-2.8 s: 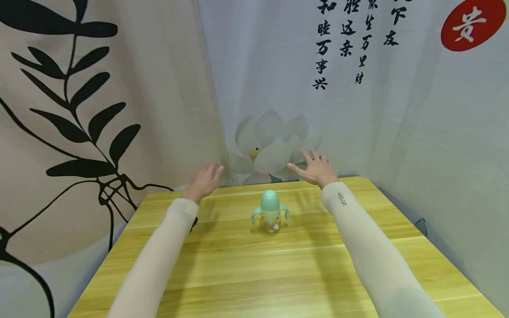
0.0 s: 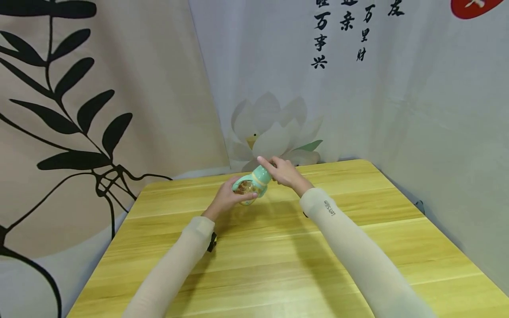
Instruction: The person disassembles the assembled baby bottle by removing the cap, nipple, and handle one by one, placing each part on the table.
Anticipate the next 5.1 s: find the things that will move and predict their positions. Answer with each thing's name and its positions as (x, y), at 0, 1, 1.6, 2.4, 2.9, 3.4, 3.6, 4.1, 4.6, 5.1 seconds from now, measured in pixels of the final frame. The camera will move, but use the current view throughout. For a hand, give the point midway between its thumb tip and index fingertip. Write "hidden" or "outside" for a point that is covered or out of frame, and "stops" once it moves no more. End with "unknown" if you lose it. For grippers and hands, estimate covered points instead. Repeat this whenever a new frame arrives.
mint green dome bottle cap: (262, 174) (268, 173) (269, 175) (271, 174) (276, 167) (290, 164) (299, 170) (307, 181) (308, 185) (308, 185)
left hand: (249, 188) (260, 193) (259, 198) (259, 198) (253, 195) stops
right hand: (258, 162) (264, 165) (265, 168) (265, 166) (273, 157) (290, 157) (295, 163) (306, 174) stops

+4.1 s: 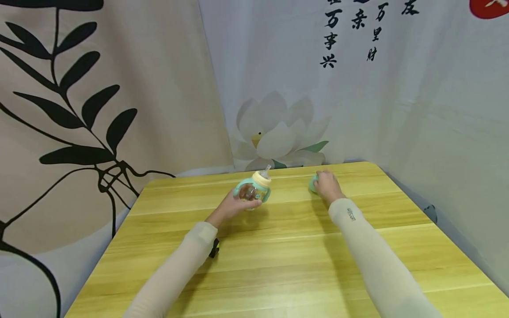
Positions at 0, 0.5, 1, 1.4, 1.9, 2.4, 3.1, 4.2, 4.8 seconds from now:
nipple with yellow collar and straw: (262, 178) (262, 177) (262, 177) (261, 174) (261, 176) (265, 184) (268, 186) (269, 189) (264, 189)
right hand: (311, 175) (310, 180) (310, 177) (289, 161) (263, 168) (261, 179) (262, 182) (260, 183) (259, 187)

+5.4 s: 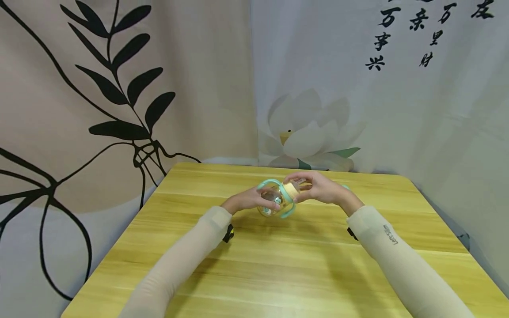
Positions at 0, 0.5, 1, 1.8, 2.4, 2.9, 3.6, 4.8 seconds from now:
right hand: (284, 191) (289, 170) (293, 182) (286, 187) (283, 182) (296, 182) (289, 184) (291, 178)

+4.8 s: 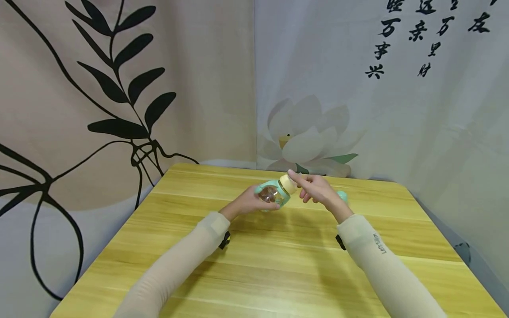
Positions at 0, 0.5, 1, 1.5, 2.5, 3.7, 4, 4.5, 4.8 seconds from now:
nipple with yellow collar and straw: (288, 184) (289, 186) (287, 182) (295, 173) (318, 168) (320, 182) (316, 186) stops
right hand: (290, 182) (285, 185) (284, 183) (292, 175) (314, 169) (316, 183) stops

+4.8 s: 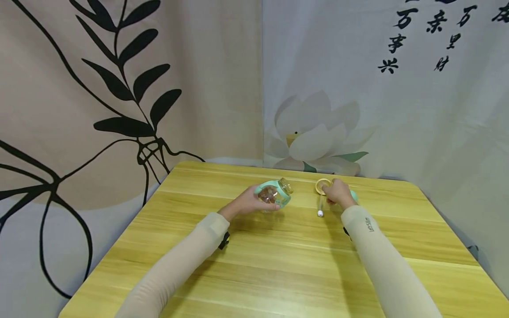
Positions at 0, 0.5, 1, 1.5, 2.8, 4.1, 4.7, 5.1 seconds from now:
mint green two-arm handle ring: (281, 190) (281, 188) (279, 178) (284, 175) (282, 168) (291, 167) (287, 187) (287, 188)
clear baby bottle body: (272, 193) (272, 192) (270, 184) (275, 182) (270, 179) (264, 176) (265, 174) (266, 172)
left hand: (274, 201) (273, 200) (273, 190) (279, 187) (275, 179) (265, 178) (266, 177) (265, 174)
right hand: (323, 182) (324, 180) (298, 182) (286, 187) (285, 181) (294, 183) (300, 197) (297, 196)

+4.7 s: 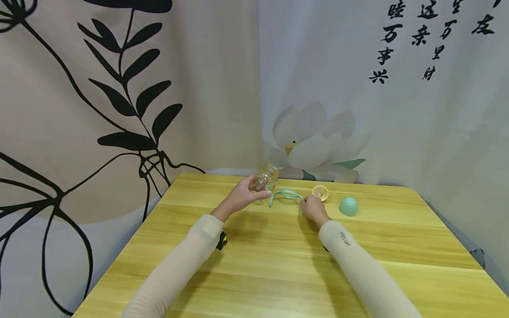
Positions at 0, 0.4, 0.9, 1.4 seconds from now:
clear baby bottle body: (264, 182) (264, 180) (252, 174) (246, 183)
left hand: (265, 185) (264, 182) (252, 175) (245, 184)
right hand: (299, 204) (297, 204) (307, 192) (314, 195)

